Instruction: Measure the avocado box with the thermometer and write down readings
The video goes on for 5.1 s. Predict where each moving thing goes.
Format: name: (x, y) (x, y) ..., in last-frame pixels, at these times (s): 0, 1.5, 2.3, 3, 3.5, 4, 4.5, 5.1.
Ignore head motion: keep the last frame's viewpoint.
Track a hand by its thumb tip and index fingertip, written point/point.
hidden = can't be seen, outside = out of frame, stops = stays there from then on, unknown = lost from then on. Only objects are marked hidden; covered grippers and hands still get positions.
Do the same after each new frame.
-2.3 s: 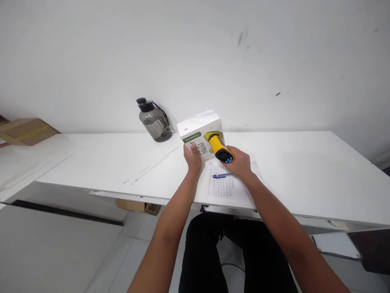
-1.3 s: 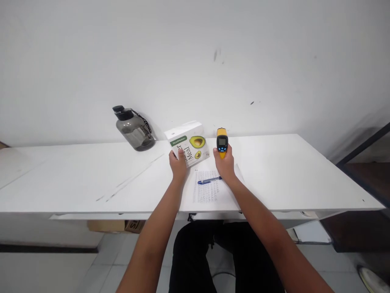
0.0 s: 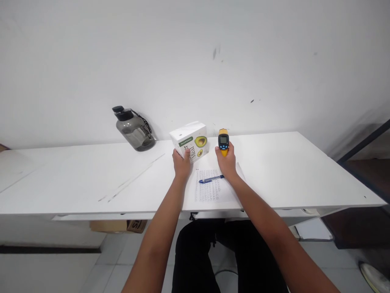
yellow infrared thermometer: (224, 142) (216, 151) (218, 158) stops
blue pen: (211, 179) (211, 179) (211, 179) (238, 187) (235, 184) stops
left hand: (188, 148)/(182, 148) (186, 149)/(173, 147) (210, 185)/(203, 169) stops
right hand: (217, 147)/(224, 141) (218, 158)/(220, 150) (217, 161)/(211, 156) (221, 178)/(222, 185) (220, 181)/(225, 189) stops

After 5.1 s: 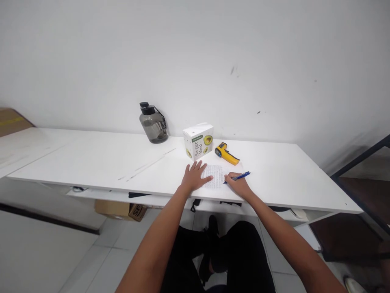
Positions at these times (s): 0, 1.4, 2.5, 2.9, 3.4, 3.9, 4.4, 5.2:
yellow infrared thermometer: (226, 154) (226, 154) (223, 149) (227, 141) (222, 144) stops
blue pen: (238, 177) (216, 172) (216, 167) stops
right hand: (225, 175)/(228, 183) (227, 170)/(224, 166) (222, 157)/(226, 154) (224, 149)/(226, 148) (221, 155)/(220, 147) (220, 156)/(218, 149) (219, 156)/(218, 150) (220, 156)/(219, 152)

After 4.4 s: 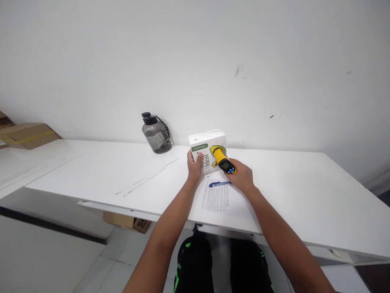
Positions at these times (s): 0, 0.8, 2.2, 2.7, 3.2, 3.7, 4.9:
yellow infrared thermometer: (223, 160) (223, 160) (237, 153) stops
right hand: (226, 170)/(224, 162) (226, 170)/(225, 165) (231, 159)/(235, 156) stops

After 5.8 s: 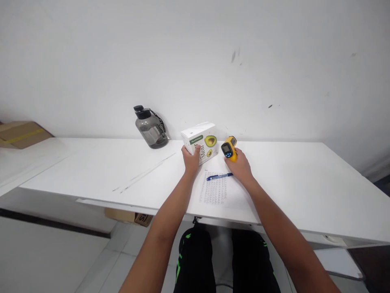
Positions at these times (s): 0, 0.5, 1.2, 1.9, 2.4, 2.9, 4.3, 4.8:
yellow infrared thermometer: (230, 149) (227, 158) (232, 165) stops
blue pen: (219, 177) (219, 177) (234, 172) (244, 189) (245, 188) stops
left hand: (199, 144)/(189, 144) (201, 145)/(191, 144) (212, 185)/(205, 173) stops
right hand: (226, 157)/(231, 150) (227, 165)/(229, 157) (233, 177)/(232, 177) (227, 187)/(233, 196) (229, 188)/(236, 197) (229, 188)/(234, 197) (231, 187)/(237, 196) (232, 187)/(237, 196)

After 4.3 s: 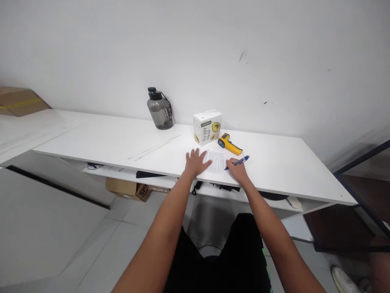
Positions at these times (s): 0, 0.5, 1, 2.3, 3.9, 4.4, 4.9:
yellow infrared thermometer: (229, 144) (229, 144) (229, 144) (229, 144) (223, 141) (228, 135) (222, 136)
blue pen: (238, 163) (238, 162) (238, 162) (237, 164) (216, 153) stops
right hand: (227, 160)/(230, 168) (227, 160)/(230, 167) (227, 159)/(230, 167) (225, 156)/(225, 164) (223, 145)/(226, 140) (225, 141)/(229, 137) (221, 146)/(221, 139)

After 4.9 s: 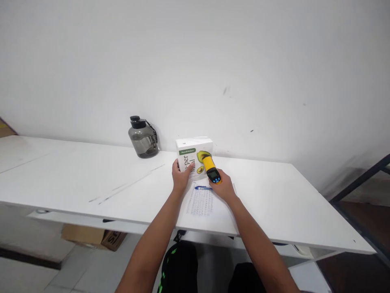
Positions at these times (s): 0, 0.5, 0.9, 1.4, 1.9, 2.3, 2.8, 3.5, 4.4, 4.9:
yellow infrared thermometer: (211, 168) (211, 169) (210, 170) (212, 169) (212, 169) (217, 166) (225, 164) (218, 163) (213, 177) (213, 177)
blue pen: (204, 188) (204, 188) (204, 188) (204, 188) (204, 188) (204, 188) (204, 188) (204, 188) (204, 188) (226, 188)
left hand: (193, 163)/(184, 159) (195, 164)/(184, 158) (194, 165)/(184, 158) (194, 165)/(184, 158) (194, 165)/(184, 159) (192, 163)/(180, 160) (194, 164)/(180, 161) (193, 163)/(181, 162) (201, 194)/(191, 181) (203, 198)/(195, 186)
right hand: (211, 180)/(210, 171) (212, 182)/(210, 172) (212, 182)/(210, 171) (213, 181)/(211, 171) (214, 182)/(211, 171) (213, 175)/(216, 166) (218, 169)/(221, 167) (215, 174)/(222, 165) (211, 182)/(210, 181) (226, 192)/(228, 189)

